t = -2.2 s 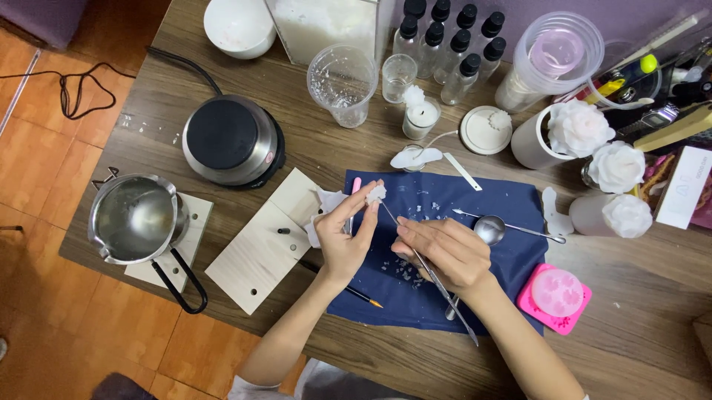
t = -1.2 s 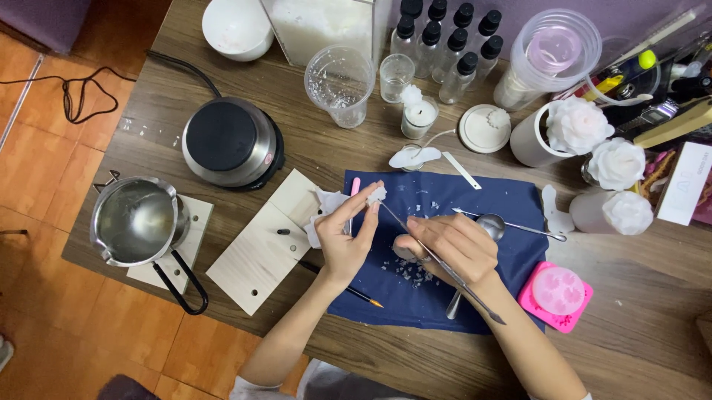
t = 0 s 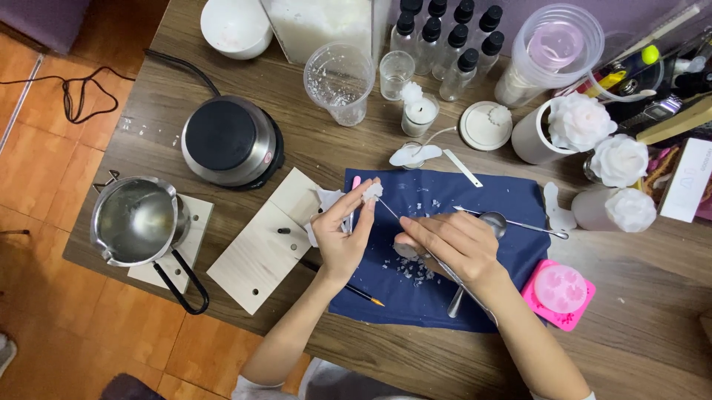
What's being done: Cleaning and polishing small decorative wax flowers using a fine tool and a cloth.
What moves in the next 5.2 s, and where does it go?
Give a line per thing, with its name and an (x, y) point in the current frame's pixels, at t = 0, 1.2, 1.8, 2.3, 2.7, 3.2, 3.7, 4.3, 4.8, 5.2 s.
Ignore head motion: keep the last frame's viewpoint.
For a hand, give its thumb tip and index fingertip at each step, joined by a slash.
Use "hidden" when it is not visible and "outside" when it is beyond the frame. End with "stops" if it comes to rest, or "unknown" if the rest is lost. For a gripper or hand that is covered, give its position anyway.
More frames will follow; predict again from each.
thin metal carving tool: (438, 261) (445, 260) (443, 259) (452, 249) (436, 267) (429, 264) (426, 270) (432, 267) (447, 253) (446, 256)
right hand: (403, 232)/(402, 223) (419, 239)/(398, 227) (412, 234)/(401, 225) (412, 221)/(411, 218) (410, 251)/(398, 235) (409, 244)/(395, 228) (403, 239)/(398, 230) (404, 241)/(403, 224) (406, 232)/(397, 230) (424, 233)/(404, 230)

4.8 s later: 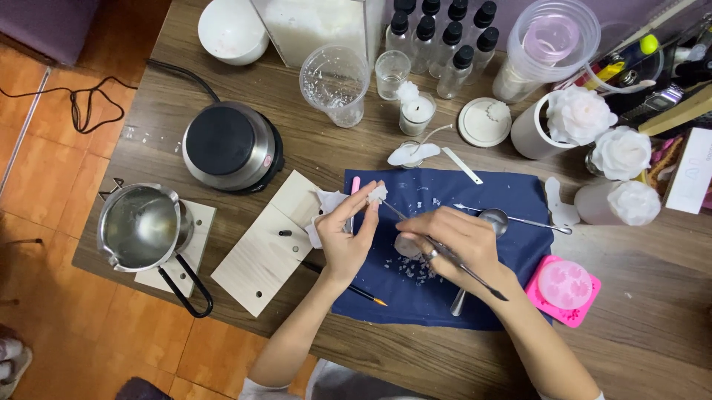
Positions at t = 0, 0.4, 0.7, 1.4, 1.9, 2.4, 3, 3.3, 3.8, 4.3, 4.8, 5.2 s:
thin metal carving tool: (444, 251) (444, 253) (445, 254) (440, 260) (440, 251) (433, 259) (439, 254) (446, 252) (431, 264) (437, 262) (447, 253) (447, 258)
right hand: (402, 231)/(394, 230) (421, 231)/(401, 229) (421, 232)/(402, 224) (407, 228)/(402, 224) (401, 229)/(399, 221) (417, 237)/(399, 226) (415, 235)/(404, 221) (409, 229)/(403, 221) (409, 236)/(398, 225) (403, 224)/(403, 223) (410, 226)/(406, 217) (408, 226)/(405, 221)

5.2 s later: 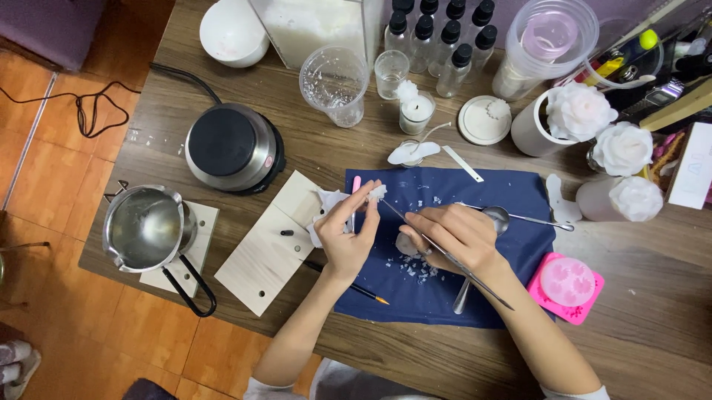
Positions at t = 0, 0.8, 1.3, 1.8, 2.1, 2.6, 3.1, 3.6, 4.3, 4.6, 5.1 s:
small white wax flower: (377, 193) (360, 210) (350, 220) hidden hidden hidden hidden hidden hidden hidden hidden
thin metal carving tool: (447, 256) (456, 254) (454, 263) (442, 260) (408, 266) (404, 265) (432, 265) (427, 260) (445, 259) (426, 279) (465, 277)
crumpled white tissue: (329, 207) (329, 207) (329, 207) (329, 207) (323, 221) (330, 213) (364, 220) (362, 222) (363, 214) (359, 204) (340, 191)
left hand: (372, 199)/(372, 179) (374, 200)/(387, 200) (381, 202)/(386, 200) (348, 208)/(345, 219) (342, 237)/(321, 204) (329, 211)/(315, 223) (338, 217)/(350, 224) (353, 227)/(355, 241) (352, 217)/(348, 231) (352, 212)/(345, 225) (338, 205)/(328, 212)
right hand: (408, 225)/(405, 219) (417, 225)/(414, 222) (418, 234)/(411, 226) (420, 231)/(413, 229) (382, 250)/(379, 244) (382, 259)/(382, 245) (396, 243)/(386, 241) (398, 251)/(387, 251) (403, 243)/(393, 240) (404, 256)/(385, 243) (425, 254)/(417, 248)

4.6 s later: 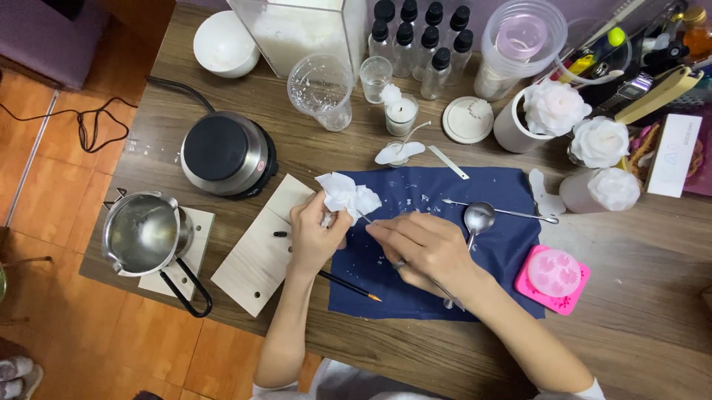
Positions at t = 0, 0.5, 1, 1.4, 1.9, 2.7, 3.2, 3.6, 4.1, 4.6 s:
small white wax flower: hidden hidden hidden (286, 231) (293, 215) (320, 202) (317, 211) (326, 213) (331, 214) (333, 212)
thin metal carving tool: (409, 261) (445, 257) (372, 227) (284, 193) (292, 188) stops
crumpled white tissue: (347, 197) (331, 187) (303, 164) (294, 156) stops
left hand: (341, 205)/(335, 217) (329, 200)/(319, 207) (300, 196)/(283, 187) (307, 204)/(302, 207) (312, 216)/(304, 196) (337, 212)/(323, 182) (335, 214)/(321, 192) (341, 216)/(331, 196) (346, 216)/(335, 197) (349, 215)/(340, 196)
right hand: (388, 240)/(370, 229) (407, 237)/(399, 231) (354, 219)/(341, 204) (280, 200)/(257, 188) (305, 202)/(274, 186) (315, 201)/(276, 185) (306, 206)/(278, 192) (300, 194)/(276, 188) (295, 192)/(276, 183) (295, 192)/(276, 183)

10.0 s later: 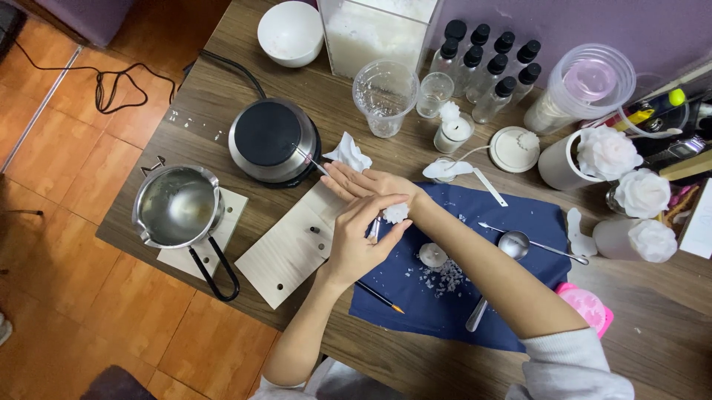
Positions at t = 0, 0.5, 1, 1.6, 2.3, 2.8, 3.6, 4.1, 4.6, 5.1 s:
small white wax flower: (396, 212) (397, 212) (398, 212) (398, 219) (400, 221) (399, 220) (396, 222) (393, 224) (390, 230) (392, 231)
thin metal carving tool: (340, 186) (340, 185) (341, 186) (345, 171) (336, 170) (346, 169) (329, 92) (324, 99) (323, 114) (319, 131)
crumpled white tissue: (347, 152) (347, 152) (347, 152) (347, 152) (347, 152) (347, 152) (306, 116) (301, 122) (301, 135) (295, 153)
left hand: (414, 216)/(408, 198) (413, 217)/(408, 198) (414, 218)/(411, 198) (411, 223)/(411, 203) (411, 224)/(413, 203) (411, 224)/(413, 203) (407, 224)/(409, 204) (405, 225)/(406, 204) (404, 231)/(403, 212) (406, 233)/(407, 212)
right hand: (342, 191)/(323, 178) (341, 191)/(323, 177) (343, 193)/(324, 177) (339, 181)/(329, 170) (329, 170)/(331, 177) (336, 165)/(340, 170) (308, 117)/(314, 112) (318, 129)/(312, 124) (310, 140)/(316, 141) (304, 159)/(311, 158)

